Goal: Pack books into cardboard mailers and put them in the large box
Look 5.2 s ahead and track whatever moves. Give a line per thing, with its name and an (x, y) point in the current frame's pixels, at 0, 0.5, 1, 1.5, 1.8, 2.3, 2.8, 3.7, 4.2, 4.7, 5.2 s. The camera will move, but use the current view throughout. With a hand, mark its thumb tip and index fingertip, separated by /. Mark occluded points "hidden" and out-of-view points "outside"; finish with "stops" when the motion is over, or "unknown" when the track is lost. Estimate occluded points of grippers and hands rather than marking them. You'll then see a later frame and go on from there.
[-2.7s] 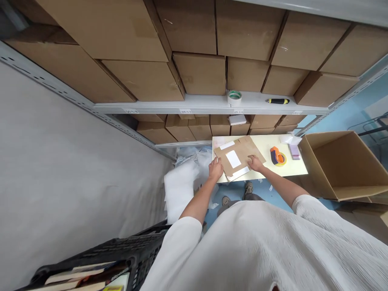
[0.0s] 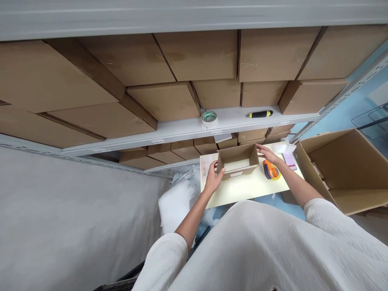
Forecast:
small cardboard mailer box with white labels: (238, 160) (237, 161) (237, 162) (237, 164) (240, 165) (240, 168) (239, 171) (242, 167) stops
orange and blue tape dispenser: (271, 170) (271, 170) (271, 170) (271, 170) (271, 170) (271, 170) (271, 170) (271, 167) (272, 168) (270, 157) (248, 155)
left hand: (223, 169)/(219, 161) (225, 170)/(225, 163) (225, 163)/(219, 157) (225, 163)/(222, 156) (228, 164)/(224, 156) (228, 166)/(224, 158) (227, 169)/(225, 161) (242, 175)/(244, 168) (243, 175)/(244, 168) (243, 172)/(244, 166) (238, 173)/(241, 166)
right hand: (257, 151)/(252, 144) (250, 156)/(252, 143) (249, 150)/(246, 147) (249, 161)/(247, 152) (252, 160)/(249, 151) (253, 163)/(250, 154) (252, 165)/(248, 155) (269, 172)/(271, 173) (266, 174)/(266, 171) (275, 162)/(271, 160) (254, 156)/(249, 155)

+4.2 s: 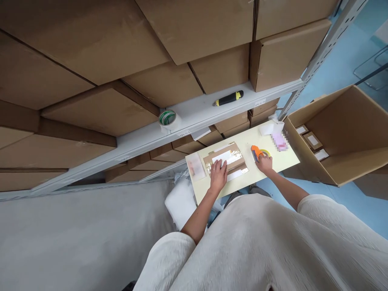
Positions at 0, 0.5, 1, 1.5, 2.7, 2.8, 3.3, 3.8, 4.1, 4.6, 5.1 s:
orange and blue tape dispenser: (259, 154) (243, 152) (189, 174) (187, 172) (191, 176) (190, 176) (188, 178) (191, 175) (178, 177) (173, 180) (167, 189)
left hand: (228, 170)/(228, 161) (227, 167)/(227, 159) (222, 168)/(224, 160) (221, 169)/(223, 161) (211, 156)/(206, 154) (211, 158)/(206, 155) (211, 156)/(204, 154) (194, 161)/(187, 160) (200, 158)/(196, 158) (210, 152)/(207, 153) (207, 157)/(197, 158)
right hand: (255, 160)/(255, 157) (258, 150)/(255, 148) (232, 149)/(229, 148) (235, 157)/(230, 149) (238, 156)/(232, 151) (237, 156)/(232, 151) (238, 157)/(232, 152) (240, 153)/(234, 149) (236, 151)/(231, 146) (234, 154)/(230, 147) (233, 156)/(227, 151)

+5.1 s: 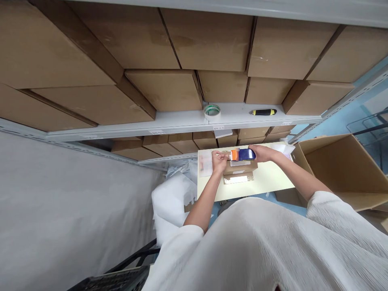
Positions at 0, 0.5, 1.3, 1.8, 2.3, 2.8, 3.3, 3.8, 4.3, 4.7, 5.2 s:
orange and blue tape dispenser: (243, 155) (249, 153) (247, 154) (247, 155) (248, 155) (248, 155) (249, 155) (275, 155) (277, 157) (267, 158) (269, 158)
left hand: (228, 155)/(220, 153) (213, 160)/(205, 160) (222, 163)/(218, 161) (223, 163)/(217, 160) (221, 162)/(217, 159) (227, 161)/(226, 153) (234, 166)/(230, 153) stops
right hand: (254, 160)/(250, 154) (258, 159)/(256, 153) (257, 160)/(254, 154) (256, 160)/(254, 154) (256, 160)/(254, 154) (255, 160)/(254, 153) (261, 161)/(254, 154) (285, 161)/(280, 155) (286, 160)/(280, 155) (275, 163)/(269, 157) (275, 164)/(272, 157)

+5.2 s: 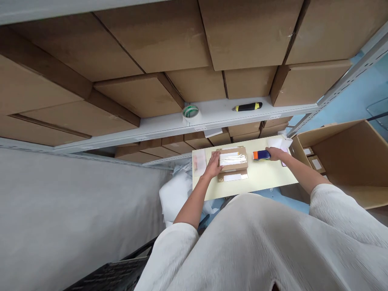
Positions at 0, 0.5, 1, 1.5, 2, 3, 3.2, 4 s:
orange and blue tape dispenser: (263, 154) (265, 155) (258, 156) (251, 155) (254, 161) (265, 158) stops
left hand: (223, 166)/(220, 150) (223, 166)/(220, 151) (223, 166)/(220, 151) (224, 166)/(221, 151) (225, 166)/(221, 151) (223, 167)/(221, 151) (225, 159)/(219, 148) (215, 152)/(214, 151)
right hand: (270, 160)/(266, 154) (274, 159)/(268, 154) (268, 161)/(262, 154) (256, 160)/(255, 153) (259, 167)/(256, 158) (264, 161)/(266, 158) (244, 156)/(251, 150) (246, 151)/(250, 144)

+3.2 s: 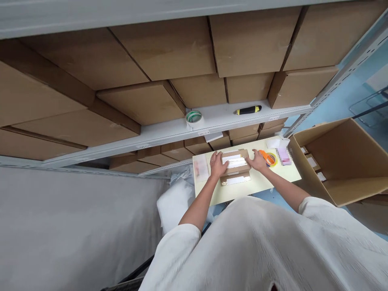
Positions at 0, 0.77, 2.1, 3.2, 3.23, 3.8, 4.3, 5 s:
left hand: (228, 162)/(222, 151) (219, 155)/(218, 154) unknown
right hand: (247, 157)/(253, 151) (249, 151)/(252, 145) (255, 153)/(252, 152) (246, 172)/(244, 160) (245, 173)/(243, 159) (246, 175)/(239, 153) stops

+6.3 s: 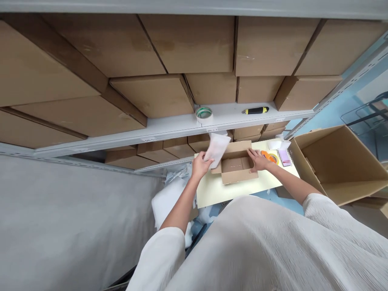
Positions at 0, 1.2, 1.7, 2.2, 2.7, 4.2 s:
pink book in white foam wrap: (217, 150) (237, 163) (237, 163) hidden hidden hidden
left hand: (212, 159)/(208, 156) (214, 174)/(219, 164) (225, 171)/(223, 166) (225, 166)/(226, 158) (231, 172)/(232, 163) (232, 171)/(232, 162)
right hand: (250, 173)/(246, 149) (255, 154)/(255, 148) (251, 155)/(251, 146) (252, 158)/(251, 156) (251, 160)/(249, 156) (268, 156)/(267, 154)

